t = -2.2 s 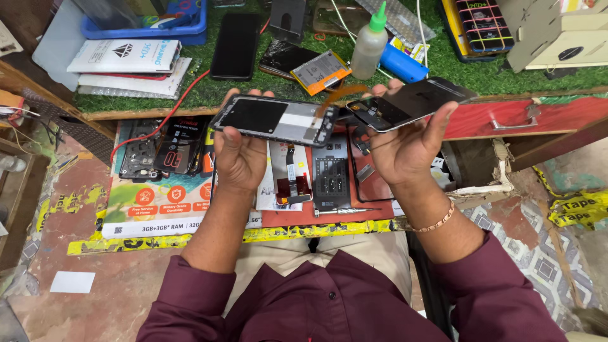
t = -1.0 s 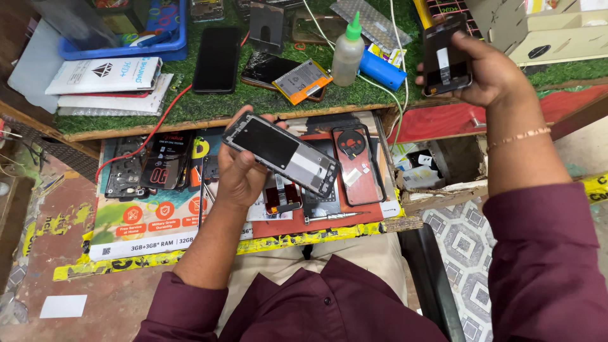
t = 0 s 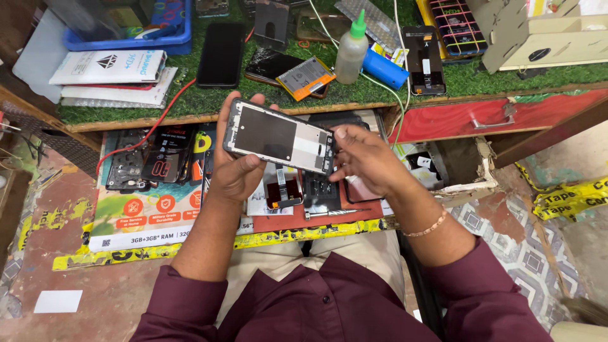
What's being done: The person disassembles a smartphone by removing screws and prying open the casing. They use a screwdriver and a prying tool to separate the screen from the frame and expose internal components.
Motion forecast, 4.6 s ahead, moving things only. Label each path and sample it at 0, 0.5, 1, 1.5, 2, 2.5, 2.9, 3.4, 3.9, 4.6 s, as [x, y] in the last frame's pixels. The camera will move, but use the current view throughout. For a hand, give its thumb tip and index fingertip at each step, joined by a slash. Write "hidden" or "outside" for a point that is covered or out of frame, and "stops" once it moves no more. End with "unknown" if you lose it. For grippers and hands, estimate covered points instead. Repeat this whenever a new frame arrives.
phone mid-frame chassis: [279, 139] [281, 141] [279, 164] [284, 172] [293, 174] [283, 167] [284, 167] [316, 151] [311, 169] [328, 162]
left hand: [258, 160]/[236, 92] [268, 171]/[265, 100] [240, 130]/[280, 103] [257, 127]/[299, 112] [274, 130]/[310, 122] [252, 126]/[299, 130] [245, 124]/[301, 127] [286, 123]/[303, 118] [290, 159]/[286, 158] [308, 149]/[303, 151]
right hand: [338, 133]/[326, 135] [339, 141]/[330, 145] [361, 182]/[356, 171] [362, 184]/[360, 173] [369, 134]/[369, 124] [370, 80]/[379, 51] [369, 69]/[379, 41] [322, 151]/[313, 149] [313, 174]/[306, 167] [330, 161]/[327, 155]

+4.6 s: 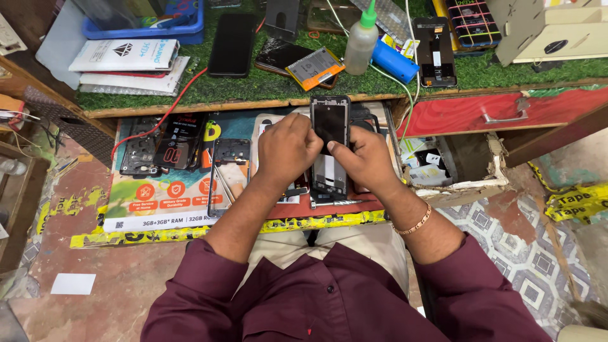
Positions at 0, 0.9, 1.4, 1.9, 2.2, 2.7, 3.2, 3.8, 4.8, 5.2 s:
phone mid-frame chassis: [330, 145] [360, 126] [343, 137] [334, 145] [334, 146] [343, 140] [339, 142] [344, 141] [337, 149] [339, 144]
left hand: [311, 132]/[305, 134] [323, 129]/[318, 127] [327, 125]/[325, 118] [319, 128]/[313, 127] [318, 130]/[312, 128] [316, 122]/[312, 124] [323, 127]/[321, 126] [315, 124]/[312, 126] [316, 126]/[310, 123] [315, 114]/[313, 121]
right hand: [331, 144]/[330, 139] [361, 123]/[358, 122] [343, 135]/[342, 130] [333, 144]/[337, 141] [336, 145]/[337, 139] [344, 139]/[344, 134] [340, 141]/[338, 136] [344, 139]/[344, 139] [337, 149]/[342, 148] [341, 144]/[345, 142]

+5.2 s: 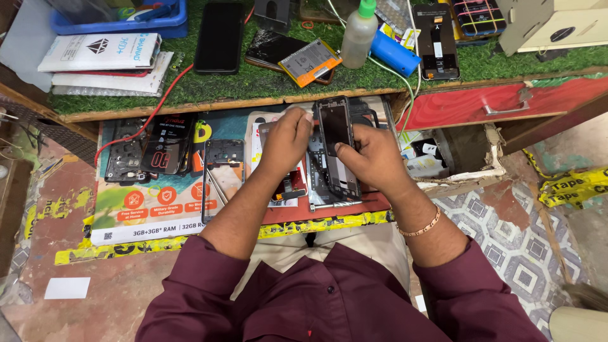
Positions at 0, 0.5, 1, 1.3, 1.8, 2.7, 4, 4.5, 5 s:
phone mid-frame chassis: [337, 147] [342, 141] [350, 131] [348, 133] [344, 138] [348, 135] [343, 142] [349, 134] [352, 132]
left hand: [310, 115]/[308, 122] [321, 121]/[321, 127] [334, 137]/[329, 139] [329, 146]/[326, 144] [325, 148]/[319, 145] [331, 135]/[327, 135] [321, 130]/[322, 130] [330, 138]/[328, 139] [331, 139]/[328, 142]
right hand: [339, 147]/[343, 144] [343, 142]/[341, 137] [351, 132]/[347, 127] [347, 134]/[344, 128] [346, 139]/[343, 135] [347, 134]/[344, 127] [345, 141]/[343, 138] [351, 134]/[341, 123] [353, 131]/[348, 126]

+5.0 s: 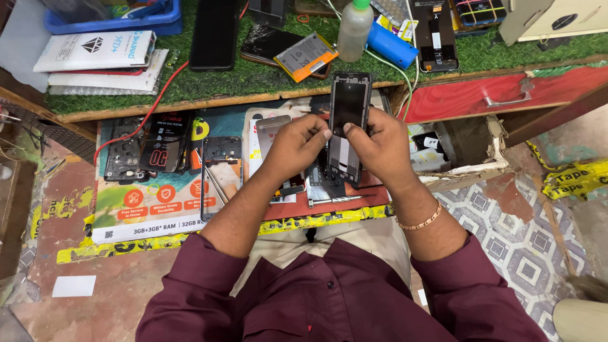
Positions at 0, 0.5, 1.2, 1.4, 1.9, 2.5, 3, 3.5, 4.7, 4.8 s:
phone mid-frame chassis: [349, 126] [351, 125] [368, 112] [370, 112] [371, 109] [383, 100] [386, 103] [387, 105] [391, 93] [383, 98]
left hand: [327, 134]/[325, 137] [328, 139]/[323, 141] [337, 144]/[332, 145] [331, 142]/[329, 145] [329, 141]/[326, 137] [322, 139]/[323, 134] [337, 150]/[336, 142] [332, 137]/[332, 140] [328, 134]/[319, 134] [329, 127]/[324, 107]
right hand: [349, 126]/[344, 121] [352, 123]/[349, 119] [369, 109]/[365, 110] [370, 108]/[366, 110] [370, 107]/[368, 109] [381, 101]/[380, 107] [386, 100]/[381, 106] [400, 97]/[391, 91] [387, 98]/[387, 96] [381, 102]/[377, 98]

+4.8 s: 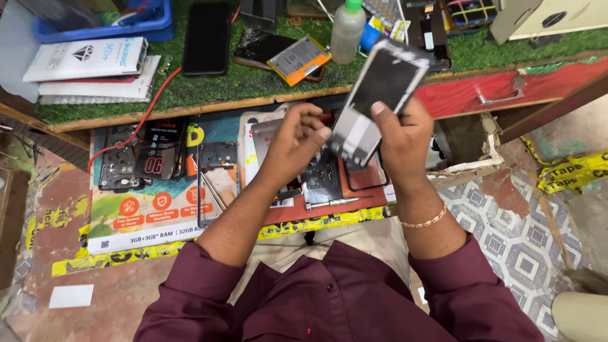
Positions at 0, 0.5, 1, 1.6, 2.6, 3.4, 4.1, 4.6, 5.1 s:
phone mid-frame chassis: [379, 104] [321, 134] [306, 116] [293, 108] [284, 107] [290, 112] [295, 113] [277, 108] [254, 103]
blue-handled glue remover tool: [371, 36] [380, 51] [390, 33] [407, 163] [364, 215] [369, 207] [358, 207] [342, 218] [320, 232]
left hand: [326, 134]/[320, 113] [298, 116]/[339, 123] [274, 105]/[321, 103] [263, 105]/[313, 96] [252, 107]/[310, 103] [257, 109]/[310, 106] [261, 111]/[315, 109] [247, 113]/[304, 105] [225, 118]/[280, 97]
right hand: [376, 108]/[373, 104] [381, 62]/[393, 46] [389, 50]/[401, 30] [431, 133]/[391, 148] [356, 224]/[363, 204] [363, 219]/[377, 189] [351, 220]/[364, 192] [335, 229]/[348, 202] [312, 234]/[316, 223]

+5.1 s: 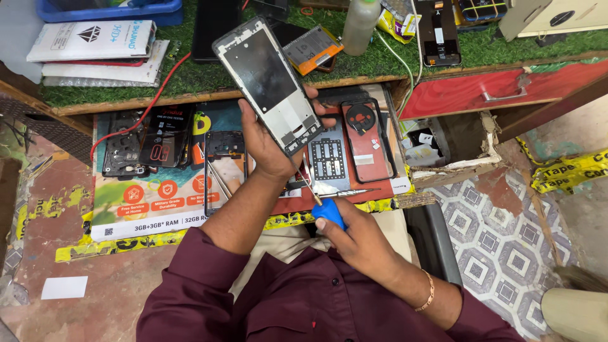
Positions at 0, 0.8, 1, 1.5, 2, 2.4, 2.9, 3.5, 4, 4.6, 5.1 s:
phone mid-frame chassis: [268, 86] [266, 92] [267, 92] [275, 94] [296, 100] [294, 107] [273, 105] [274, 112] [278, 112] [287, 114] [279, 110]
blue-handled glue remover tool: [330, 219] [322, 232] [322, 232] [320, 230] [325, 221] [324, 229] [331, 234] [325, 234] [326, 233] [323, 230] [329, 234]
left hand: [237, 101]/[294, 81] [240, 105]/[295, 85] [242, 105]/[295, 85] [249, 107]/[300, 88] [259, 98]/[315, 82] [239, 95]/[305, 76] [212, 94]/[269, 58] [217, 101]/[270, 65] [225, 104]/[274, 69] [239, 104]/[287, 77] [225, 98]/[279, 65]
right hand: [320, 221]/[323, 211] [310, 220]/[309, 220] [309, 220]/[308, 220] [309, 217]/[306, 214] [314, 212]/[314, 200] [312, 218]/[311, 211] [318, 226]/[318, 221] [314, 224]/[313, 222] [313, 221]/[313, 218] [310, 216]/[309, 214] [315, 225]/[317, 220]

